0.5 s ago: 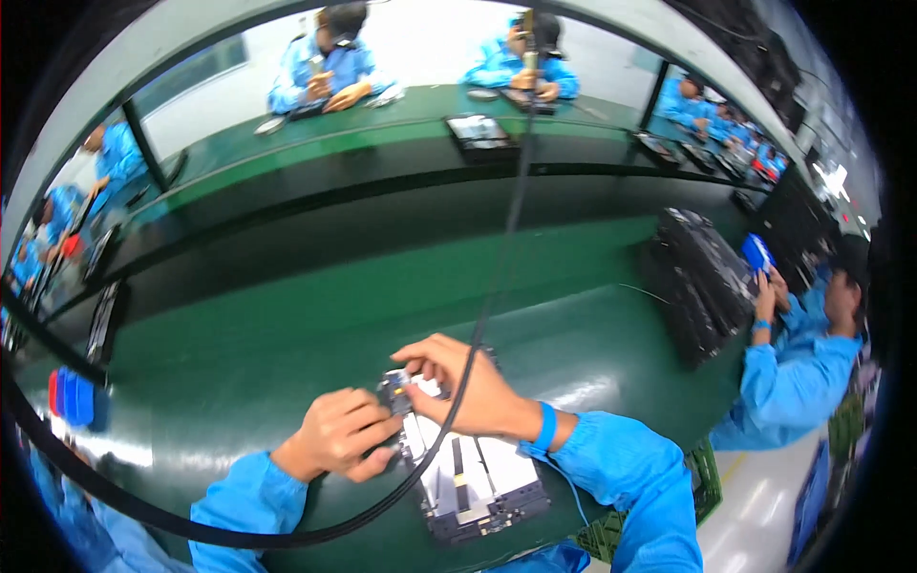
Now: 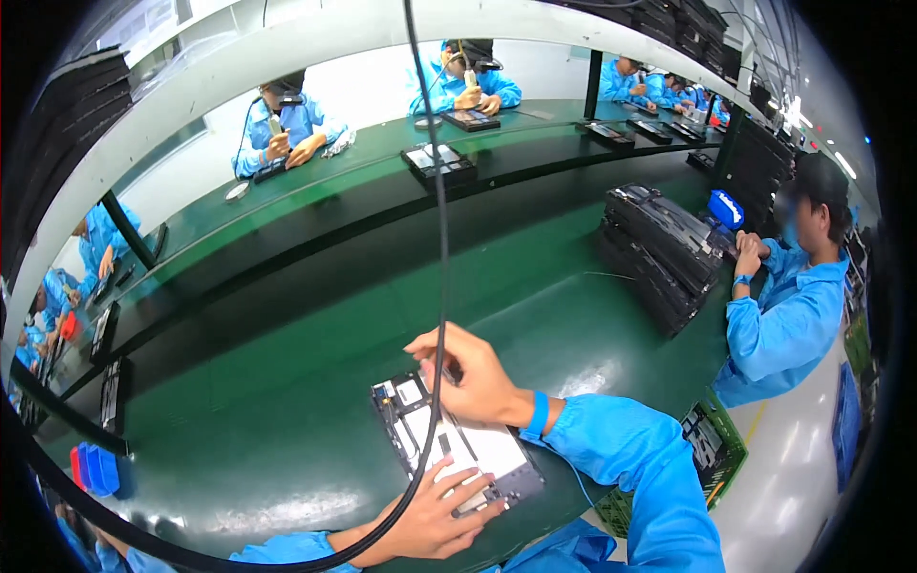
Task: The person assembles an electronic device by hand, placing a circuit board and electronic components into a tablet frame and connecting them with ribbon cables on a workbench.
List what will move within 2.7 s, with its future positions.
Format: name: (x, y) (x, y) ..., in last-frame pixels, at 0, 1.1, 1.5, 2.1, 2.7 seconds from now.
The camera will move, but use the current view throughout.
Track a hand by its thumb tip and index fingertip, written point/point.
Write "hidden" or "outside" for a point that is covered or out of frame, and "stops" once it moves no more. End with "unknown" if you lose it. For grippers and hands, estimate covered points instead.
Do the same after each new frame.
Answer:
open tablet frame with ribbon cables: (458, 444) (307, 314) stops
open tablet frame with ribbon cables: hidden (630, 194) (514, 364) (489, 466) (487, 488)
left hand: (476, 532)/(505, 507) (352, 419)/(352, 374) (377, 450)/(376, 457) (425, 438)/(442, 388) (425, 464)/(444, 408)
right hand: (426, 367)/(413, 348) (653, 264)/(675, 194) (535, 440)/(565, 355) (478, 364)/(465, 352) (470, 432)/(467, 418)

